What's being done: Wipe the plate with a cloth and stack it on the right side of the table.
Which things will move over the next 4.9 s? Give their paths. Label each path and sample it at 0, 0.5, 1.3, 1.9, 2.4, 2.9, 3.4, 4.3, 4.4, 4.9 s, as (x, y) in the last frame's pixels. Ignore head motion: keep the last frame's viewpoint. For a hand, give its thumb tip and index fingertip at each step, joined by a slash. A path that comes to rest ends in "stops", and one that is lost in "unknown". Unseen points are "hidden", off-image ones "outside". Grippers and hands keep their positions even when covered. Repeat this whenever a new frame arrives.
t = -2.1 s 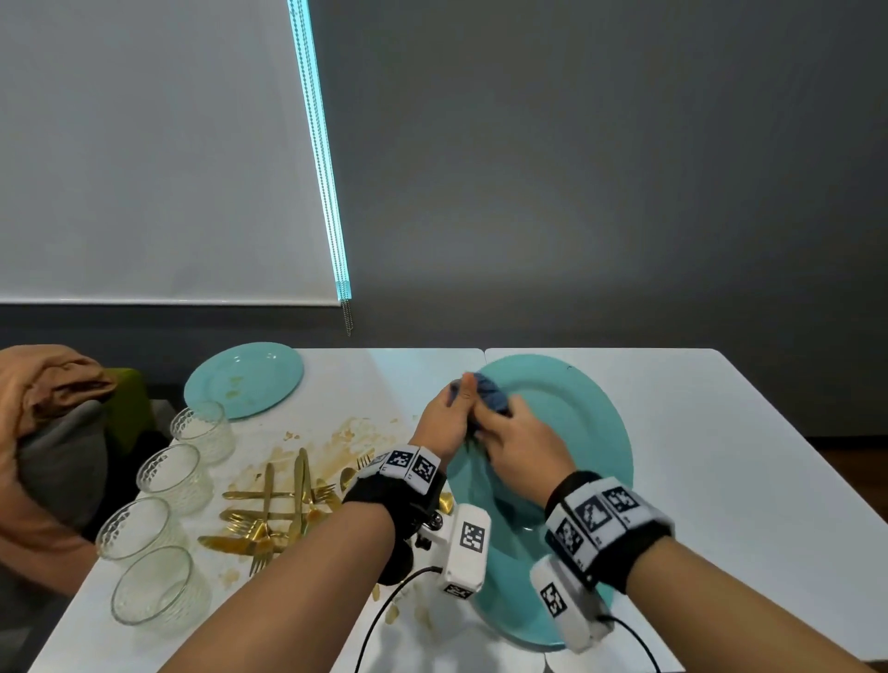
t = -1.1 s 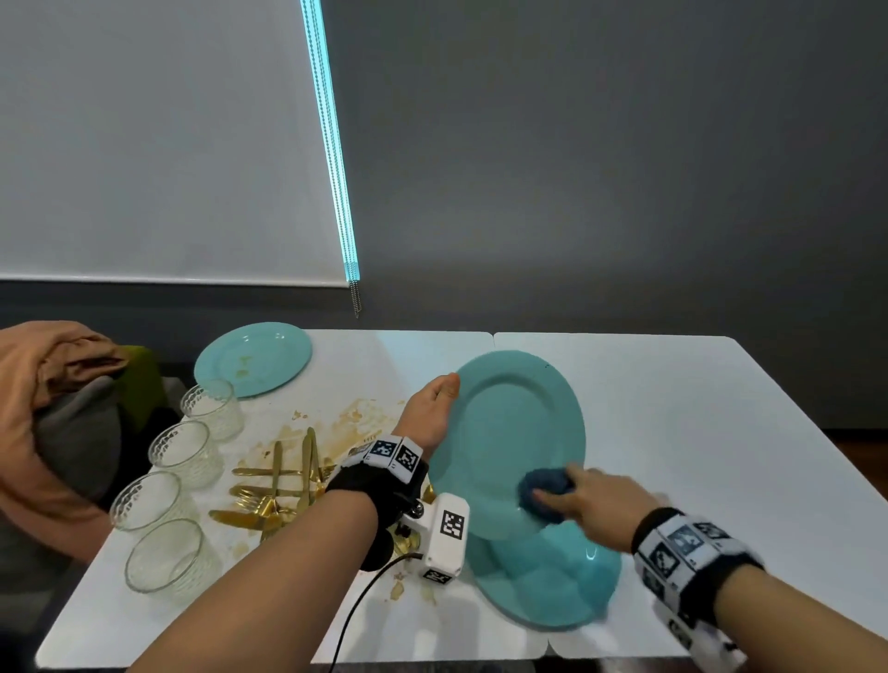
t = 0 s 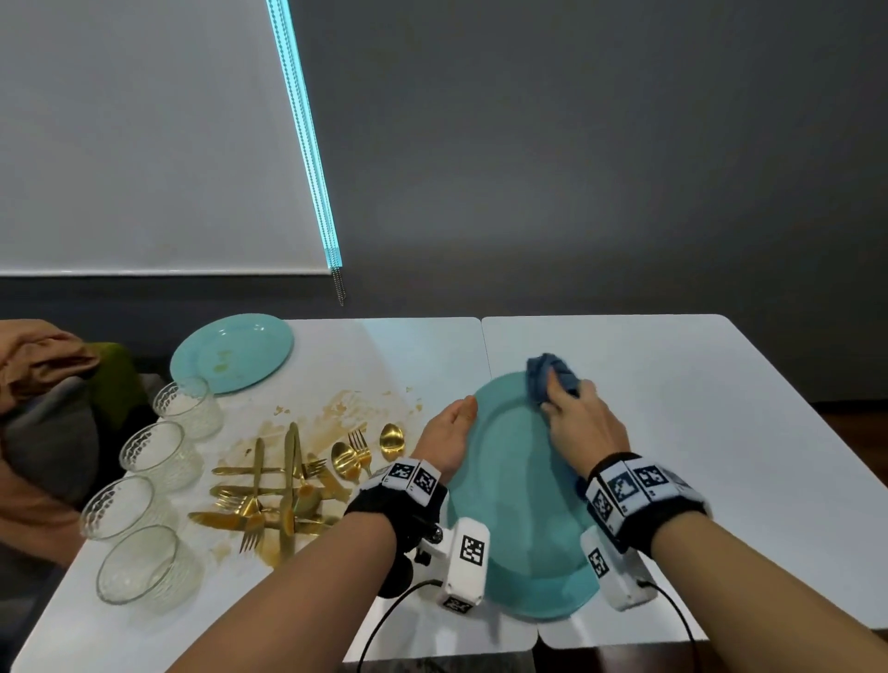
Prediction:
teal plate: (524, 472) (538, 472) (529, 525) (532, 547) stops
teal plate: (232, 354) (232, 354) (232, 354) (232, 354) (232, 354) (230, 351) (234, 350) (404, 324) (436, 340) (524, 392)
blue cloth: (551, 379) (503, 414) (572, 466) (526, 444) (429, 386) (406, 376) (414, 392) (500, 346) (516, 347) (523, 464)
left hand: (473, 393)/(483, 400) (471, 391)/(483, 403) (488, 480)/(459, 469) (458, 463)/(450, 443) (300, 395)/(296, 379) (266, 398)/(257, 389) (279, 383)/(267, 382) (353, 318)/(364, 319) (374, 324)/(395, 328) (440, 344)/(463, 349)
right hand: (545, 401)/(539, 369) (500, 441)/(487, 406) (576, 476)/(559, 448) (527, 450)/(514, 428) (430, 388)/(423, 376) (403, 379)/(400, 368) (413, 393)/(410, 382) (497, 353)/(518, 316) (514, 356)/(538, 317) (539, 466)/(510, 432)

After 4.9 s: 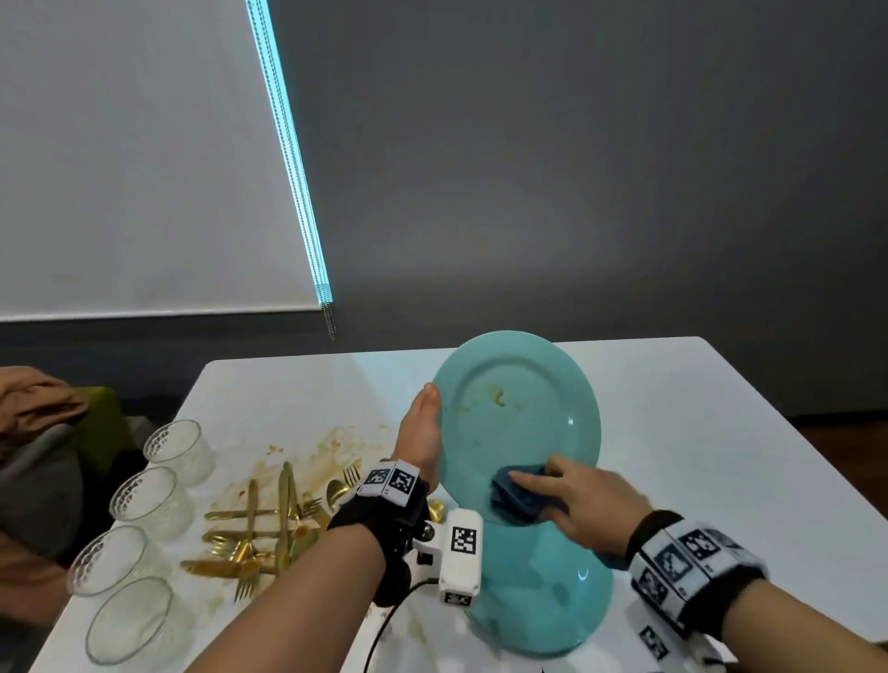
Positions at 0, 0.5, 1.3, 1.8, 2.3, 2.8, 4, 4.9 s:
teal plate: (516, 422) (523, 437) (554, 452) (538, 445) (556, 455) (558, 438) (542, 491) (525, 551)
blue cloth: (519, 494) (542, 498) (536, 401) (587, 402) (530, 389) (502, 425) (576, 442) (560, 508)
left hand: (434, 379)/(456, 383) (444, 376)/(468, 384) (476, 383)/(499, 394) (464, 381)/(489, 387) (488, 383)/(511, 395) (479, 382)/(521, 410) (474, 424)/(493, 434) (458, 489)/(457, 506)
right hand: (535, 496)/(505, 463) (557, 502)/(523, 480) (530, 422)/(524, 390) (584, 414)/(587, 388) (527, 403)/(522, 368) (498, 447)/(487, 409) (566, 455)/(571, 418) (559, 514)/(551, 489)

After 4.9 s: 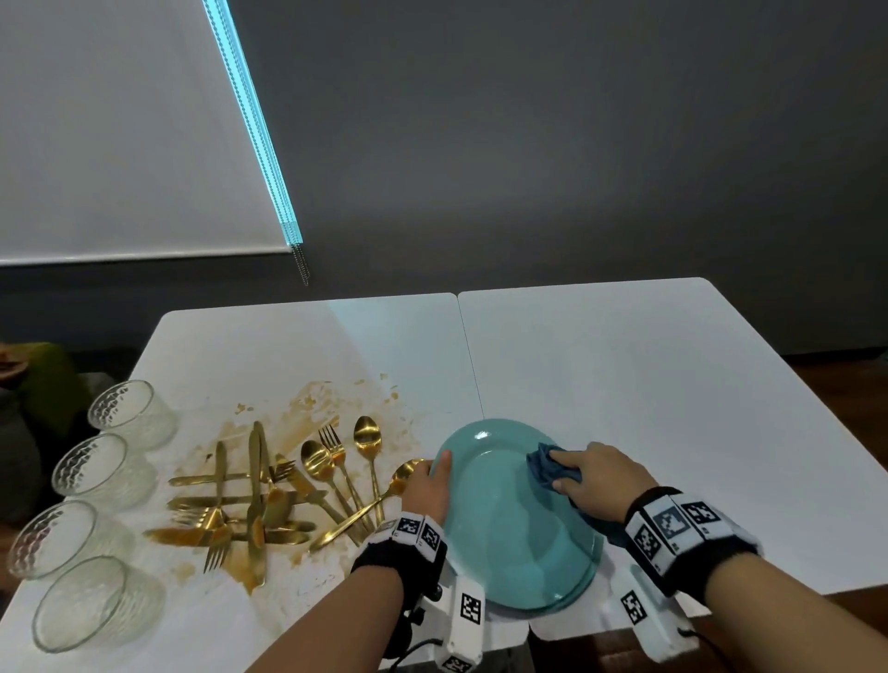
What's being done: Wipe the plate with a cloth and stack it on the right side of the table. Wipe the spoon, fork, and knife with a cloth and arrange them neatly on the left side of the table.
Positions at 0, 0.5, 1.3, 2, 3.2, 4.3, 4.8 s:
blue cloth: (552, 468) (539, 463) (515, 481) (503, 468) (435, 411) (418, 390) (421, 387)
gold spoon: (369, 508) (369, 508) (377, 499) (409, 472) (394, 422) (416, 370) (422, 358)
left hand: (443, 450)/(442, 466) (476, 486)/(443, 470) (359, 495)/(357, 488) (408, 472)/(403, 475) (381, 430)/(380, 429) (378, 425)/(387, 421) (388, 415)/(390, 405)
right hand: (550, 475)/(542, 447) (536, 472)/(533, 447) (495, 459)/(501, 459) (497, 433)/(494, 446) (430, 403)/(432, 392) (403, 386)/(408, 380) (412, 381)/(414, 377)

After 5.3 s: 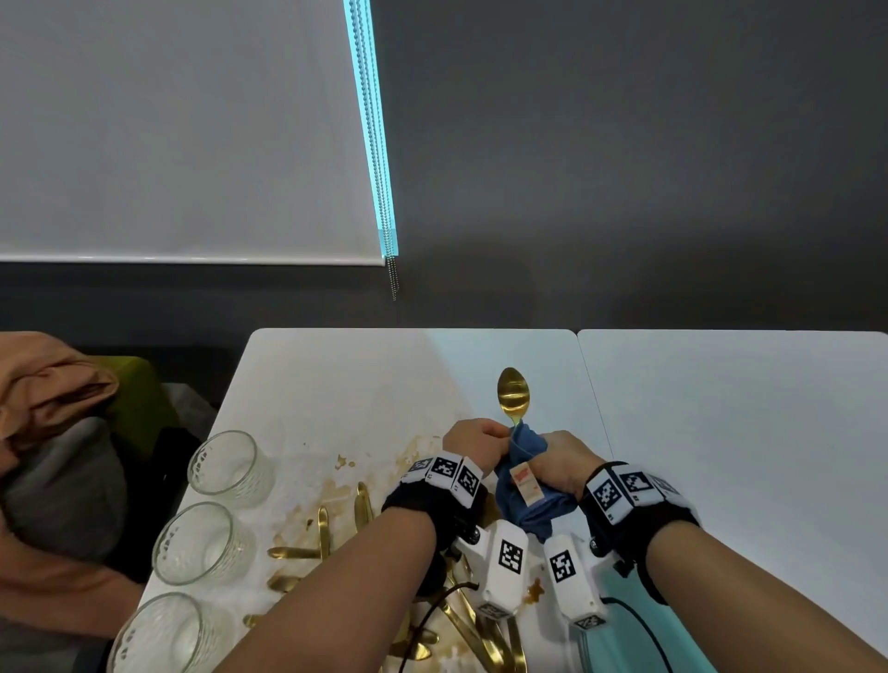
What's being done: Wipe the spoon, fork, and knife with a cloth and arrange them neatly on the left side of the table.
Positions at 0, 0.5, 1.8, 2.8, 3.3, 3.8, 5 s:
blue cloth: (529, 482) (504, 457) (583, 481) (602, 522) (663, 456) (624, 469) (596, 441)
gold spoon: (519, 434) (474, 402) (389, 388) stops
gold spoon: (519, 596) (519, 596) (519, 596) (515, 568) (611, 498) (617, 491) (580, 449)
left hand: (506, 440)/(512, 436) (470, 389)/(472, 392) (469, 458)/(461, 454) (520, 565)/(509, 587) (587, 484)/(591, 492) (592, 489)/(596, 504) (553, 467)/(561, 473)
right hand: (513, 460)/(518, 466) (492, 452)/(502, 460) (570, 470)/(577, 469) (621, 501)/(617, 489) (659, 430)/(646, 421) (617, 429)/(628, 452) (587, 417)/(575, 427)

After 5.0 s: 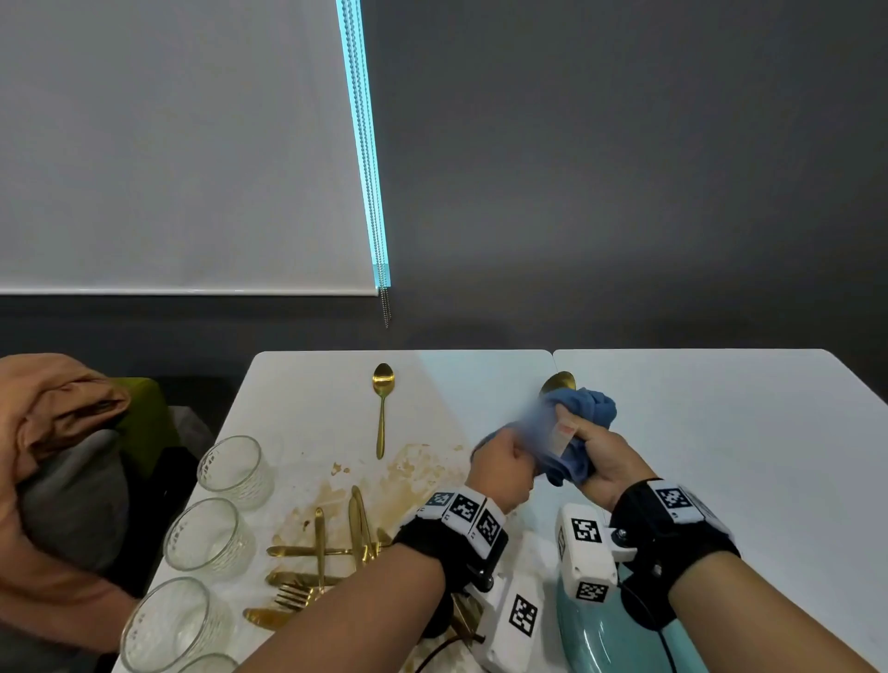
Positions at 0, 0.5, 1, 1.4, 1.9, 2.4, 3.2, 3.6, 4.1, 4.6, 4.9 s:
blue cloth: (562, 432) (549, 410) (542, 429) (513, 441) (500, 421) (520, 403) (556, 399) (593, 423) (652, 409) (697, 392) (688, 395)
gold spoon: (542, 427) (551, 399) (540, 399) (501, 399) (429, 382) (400, 395) (403, 405) stops
left hand: (526, 455)/(532, 459) (533, 454)/(536, 460) (530, 466)/(527, 473) (490, 398)/(498, 406) (437, 378)/(432, 389) (405, 407)/(395, 414) (530, 404)/(527, 403) (528, 433)/(523, 422) (605, 428)/(597, 392) (655, 405)/(659, 398) (637, 380)/(653, 382)
right hand: (553, 411)/(544, 421) (538, 391)/(537, 395) (521, 429)/(524, 426) (500, 440)/(504, 432) (482, 413)/(490, 413) (501, 396)/(510, 395) (581, 415)/(569, 404) (632, 436)/(629, 415) (676, 359)/(677, 372) (777, 408)/(746, 379) (811, 386)/(805, 380)

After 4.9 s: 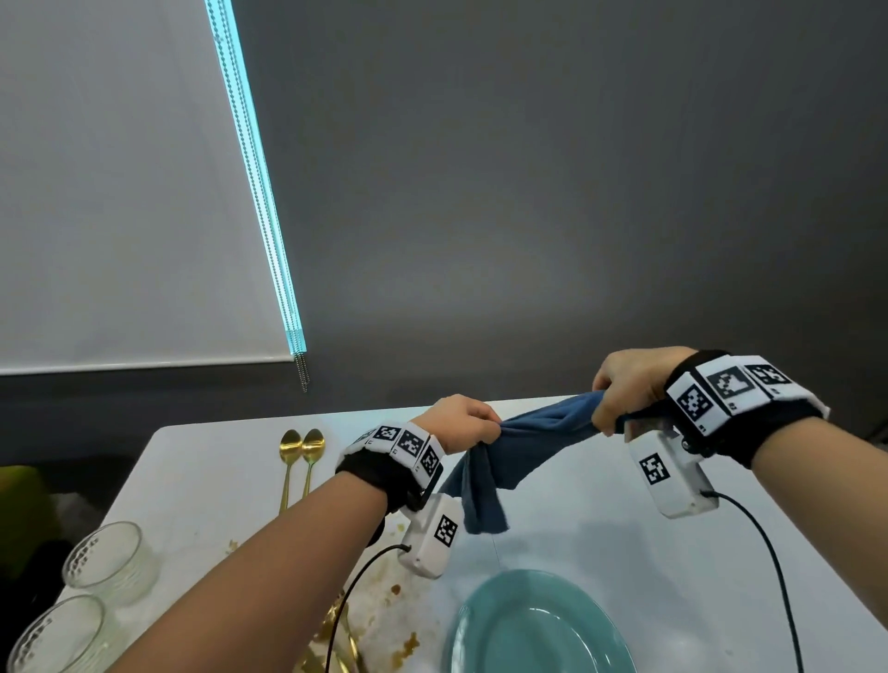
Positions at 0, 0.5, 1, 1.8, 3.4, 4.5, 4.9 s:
blue cloth: (529, 444) (506, 474) (479, 467) (492, 449) (478, 615) (400, 575) (417, 548)
gold spoon: hidden hidden hidden hidden (337, 649) (411, 610) (412, 611)
left hand: (492, 434)/(504, 434) (490, 420)/(505, 407) (467, 435)/(475, 437) (489, 436)/(487, 414) (349, 649)/(331, 653) (402, 607)/(418, 612) (409, 593)/(422, 612)
right hand: (609, 431)/(610, 425) (568, 351)/(551, 398) (504, 442)/(499, 434) (504, 438)/(507, 406) (462, 607)/(482, 537) (409, 570)/(394, 576) (412, 529)/(418, 565)

